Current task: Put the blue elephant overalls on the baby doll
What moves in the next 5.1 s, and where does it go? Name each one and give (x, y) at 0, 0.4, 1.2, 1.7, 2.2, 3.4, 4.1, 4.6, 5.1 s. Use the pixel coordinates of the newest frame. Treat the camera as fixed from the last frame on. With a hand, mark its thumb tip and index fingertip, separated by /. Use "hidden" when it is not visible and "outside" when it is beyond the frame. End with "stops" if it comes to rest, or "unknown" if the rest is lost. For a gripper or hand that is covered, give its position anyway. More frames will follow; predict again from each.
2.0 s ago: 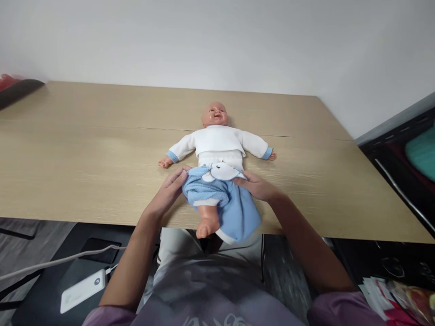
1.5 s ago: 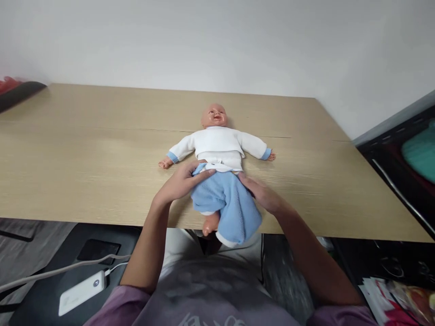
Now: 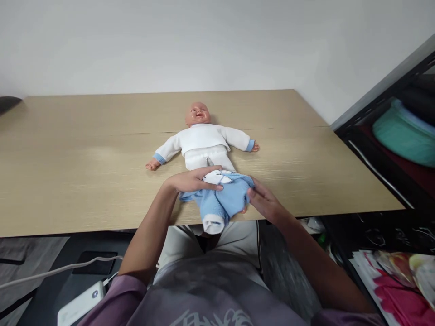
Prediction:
blue elephant overalls: (223, 194) (221, 192) (227, 191) (229, 187) (233, 198) (232, 197) (233, 196) (228, 195) (221, 177)
left hand: (225, 191)/(230, 180) (226, 182)/(229, 173) (227, 188)/(230, 184) (229, 191)/(233, 181) (228, 200)/(228, 197) (222, 199)/(241, 180) (229, 205)/(239, 174) (217, 200)/(232, 170) (220, 184)/(224, 177)
right hand: (242, 190)/(231, 181) (226, 213)/(224, 186) (228, 215)/(224, 208) (240, 187)/(235, 181) (239, 206)/(234, 199) (236, 211)/(237, 197) (231, 204)/(234, 189) (235, 209)/(233, 191) (236, 180)/(234, 169)

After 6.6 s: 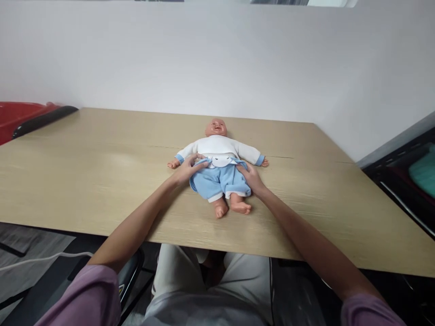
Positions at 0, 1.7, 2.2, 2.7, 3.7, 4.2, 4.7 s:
blue elephant overalls: (220, 177) (223, 174) (223, 175) (225, 177) (224, 178) (232, 176) (229, 175)
baby doll in white clothes: (218, 158) (221, 161) (221, 163) (222, 163) (222, 164) (228, 162) (226, 161)
left hand: (209, 165)/(206, 163) (201, 162)/(208, 162) (198, 156)/(207, 156) (207, 178)/(207, 161) (200, 163)/(209, 160) (203, 162)/(200, 161) (206, 161)/(204, 160)
right hand: (235, 164)/(235, 167) (243, 162)/(234, 165) stops

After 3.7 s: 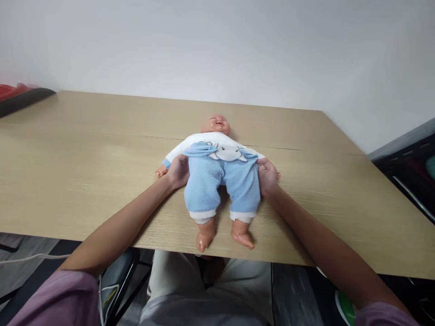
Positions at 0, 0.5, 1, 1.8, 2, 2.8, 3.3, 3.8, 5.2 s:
blue elephant overalls: (223, 174) (232, 172) (229, 171) (228, 170) (230, 172) (225, 171) (226, 172) (228, 173) (226, 170)
baby doll in white clothes: (221, 158) (228, 156) (226, 154) (230, 154) (228, 155) stops
left hand: (196, 157)/(206, 154) (199, 156)/(196, 155) (202, 155)/(201, 154) (203, 157)/(200, 154) (199, 154)/(200, 153) (194, 142)/(190, 148) (200, 152)/(187, 153) (202, 163)/(195, 157) (186, 135)/(181, 130)

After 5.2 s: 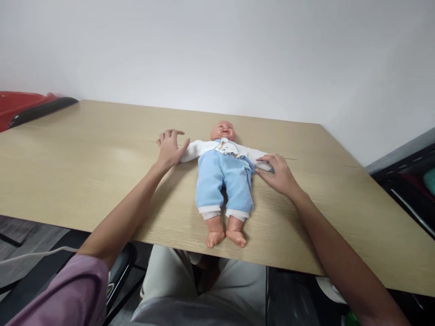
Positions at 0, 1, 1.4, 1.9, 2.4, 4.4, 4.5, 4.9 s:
left hand: (188, 140)/(184, 136) (258, 156)/(257, 156) (258, 159)/(255, 159) (254, 159)/(250, 157) (254, 162)/(250, 159) (233, 141)/(236, 140) (230, 138)/(233, 138) (239, 137)/(234, 140)
right hand: (256, 171)/(257, 163) (255, 165)/(263, 160) (250, 164)/(253, 164) (257, 160)/(257, 160) (249, 165)/(250, 159) (242, 165)/(244, 149) (251, 166)/(252, 155) (256, 167)/(254, 156)

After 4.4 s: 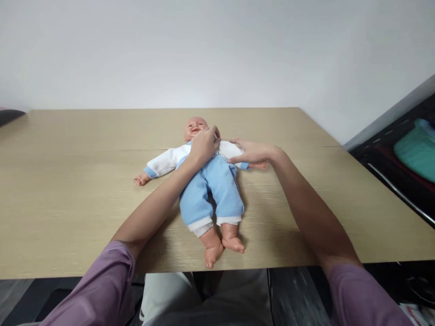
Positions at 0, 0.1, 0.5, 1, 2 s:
left hand: (216, 139)/(219, 137) (212, 136)/(216, 135) (221, 133)/(217, 138) (211, 167)/(224, 158) (189, 161)/(184, 165)
right hand: (229, 164)/(229, 145) (238, 164)/(238, 152) (243, 163)/(240, 151) (244, 163)/(246, 151) (232, 162)/(237, 167)

